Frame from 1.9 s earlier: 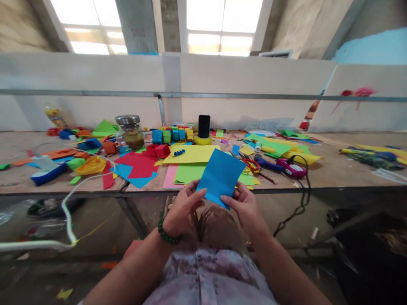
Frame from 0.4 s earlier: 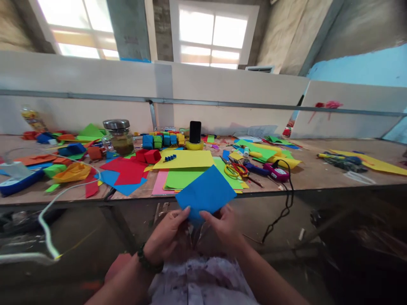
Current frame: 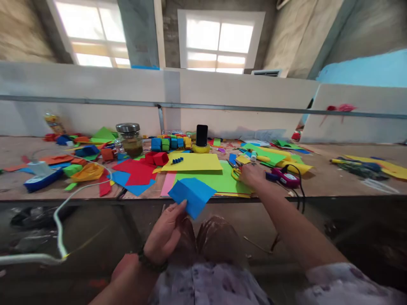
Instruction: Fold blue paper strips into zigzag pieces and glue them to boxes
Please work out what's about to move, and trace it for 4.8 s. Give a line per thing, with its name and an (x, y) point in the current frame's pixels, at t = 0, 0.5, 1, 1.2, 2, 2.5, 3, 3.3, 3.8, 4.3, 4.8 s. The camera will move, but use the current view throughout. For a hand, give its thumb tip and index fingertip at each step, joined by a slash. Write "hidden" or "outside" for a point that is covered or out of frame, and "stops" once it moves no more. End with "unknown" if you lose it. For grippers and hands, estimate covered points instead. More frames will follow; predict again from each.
scissors with yellow and red handles: (238, 172) (267, 151) (248, 206) (233, 249) (221, 248) (219, 247) (219, 245) stops
left hand: (189, 200)/(188, 202) (184, 199)/(182, 198) (187, 198)/(185, 188) (186, 198)/(185, 188) (188, 200)/(190, 190) (190, 199)/(189, 188) (189, 198)/(191, 189) (189, 199)/(190, 189) (190, 199)/(191, 190) (193, 201)/(195, 194) (193, 201)/(195, 195)
right hand: (238, 172)/(240, 170) (253, 155)/(263, 145) unknown

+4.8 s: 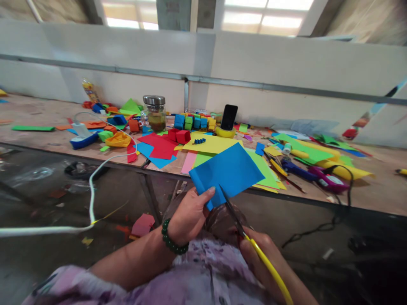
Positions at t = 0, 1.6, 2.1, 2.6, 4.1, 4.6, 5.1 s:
blue paper piece: (224, 175) (229, 181) (230, 181) (237, 171) (241, 147) (241, 146) (234, 143)
scissors with yellow and red handles: (246, 236) (248, 236) (248, 236) (247, 215) hidden hidden (248, 162)
left hand: (220, 185)/(221, 180) (220, 185)/(224, 182) (220, 185)/(224, 182) (227, 175)/(228, 172) (237, 147)/(239, 149) (239, 145)/(240, 148) (240, 142)/(242, 142)
right hand: (241, 237)/(229, 242) (243, 234)/(235, 247) (243, 236)/(236, 247) (242, 211)/(240, 231) unknown

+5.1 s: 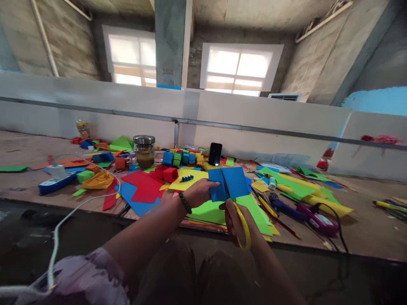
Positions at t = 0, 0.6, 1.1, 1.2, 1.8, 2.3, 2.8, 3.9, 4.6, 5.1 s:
blue paper piece: (218, 185) (219, 181) (208, 183) (206, 184) (210, 201) (211, 203) (209, 208) stops
scissors with yellow and red handles: (233, 206) (236, 197) (256, 193) (254, 194) (258, 203) stops
blue paper offcut: (237, 182) (240, 180) (242, 193) (241, 193) (239, 193) stops
left hand: (223, 184)/(225, 183) (223, 180)/(228, 180) (210, 178)/(220, 180) (208, 178)/(217, 179) (208, 196)/(206, 198) (204, 201)/(199, 182) (204, 215)/(204, 210) (201, 206)/(196, 211) (199, 207)/(196, 212) (201, 208)/(204, 210)
right hand: (225, 199)/(218, 208) (229, 186)/(229, 204) (250, 191)/(256, 192) (252, 195)/(256, 193) (218, 200)/(218, 187) (218, 204)/(214, 192) (213, 213)/(212, 207) (220, 211)/(221, 216) (220, 211)/(224, 217) (221, 211)/(222, 212)

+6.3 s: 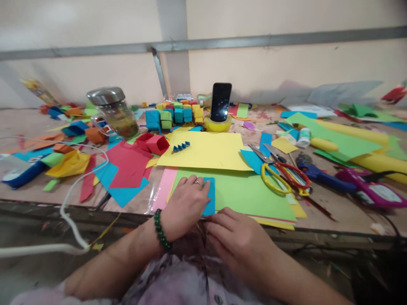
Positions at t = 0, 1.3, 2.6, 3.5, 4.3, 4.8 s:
blue paper piece: (209, 197) (202, 205) (200, 199) stops
left hand: (208, 195)/(210, 183) (191, 212)/(200, 208) (187, 201)/(186, 208) (191, 198)/(185, 205) stops
right hand: (215, 230)/(204, 228) (206, 216)/(203, 204) (213, 197)/(215, 202) stops

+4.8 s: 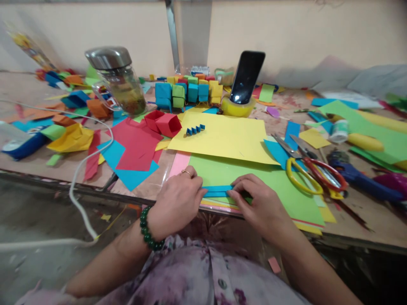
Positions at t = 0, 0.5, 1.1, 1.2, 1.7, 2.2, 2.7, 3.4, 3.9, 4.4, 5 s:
blue paper piece: (217, 191) (217, 191) (217, 192) (217, 192) (217, 192) (218, 192) (219, 195) (237, 201) (227, 191) (225, 188) (222, 183)
left hand: (204, 188)/(198, 193) (205, 189)/(199, 193) (205, 191)/(198, 194) (205, 190)/(198, 194) (205, 191)/(198, 194) (207, 186)/(198, 194) (206, 186)/(207, 188) (208, 196)/(228, 186) (212, 195)/(213, 195) (212, 197)/(220, 196) (212, 192)/(216, 194)
right hand: (232, 190)/(235, 197) (232, 191)/(236, 197) (232, 190)/(236, 197) (232, 190)/(236, 197) (232, 191)/(236, 198) (232, 190)/(236, 197) (232, 192)/(230, 184) (241, 197)/(225, 196) (261, 188)/(243, 184) (239, 190)/(240, 183) (234, 194)/(230, 195)

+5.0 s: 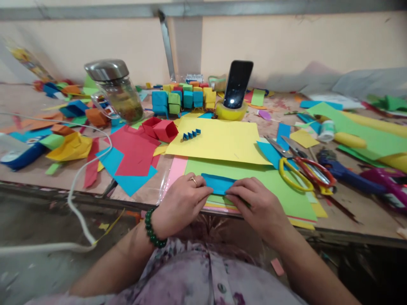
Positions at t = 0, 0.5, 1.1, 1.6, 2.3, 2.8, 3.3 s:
left hand: (210, 193)/(214, 196) (208, 187)/(207, 191) (205, 184)/(203, 189) (206, 184)/(203, 187) (209, 185)/(212, 186) (220, 223)/(214, 188) (225, 203)/(222, 186)
right hand: (231, 195)/(227, 196) (236, 194)/(234, 197) (235, 189)/(241, 197) (235, 187)/(242, 196) (237, 190)/(227, 187) (246, 204)/(236, 198) (230, 221)/(224, 219)

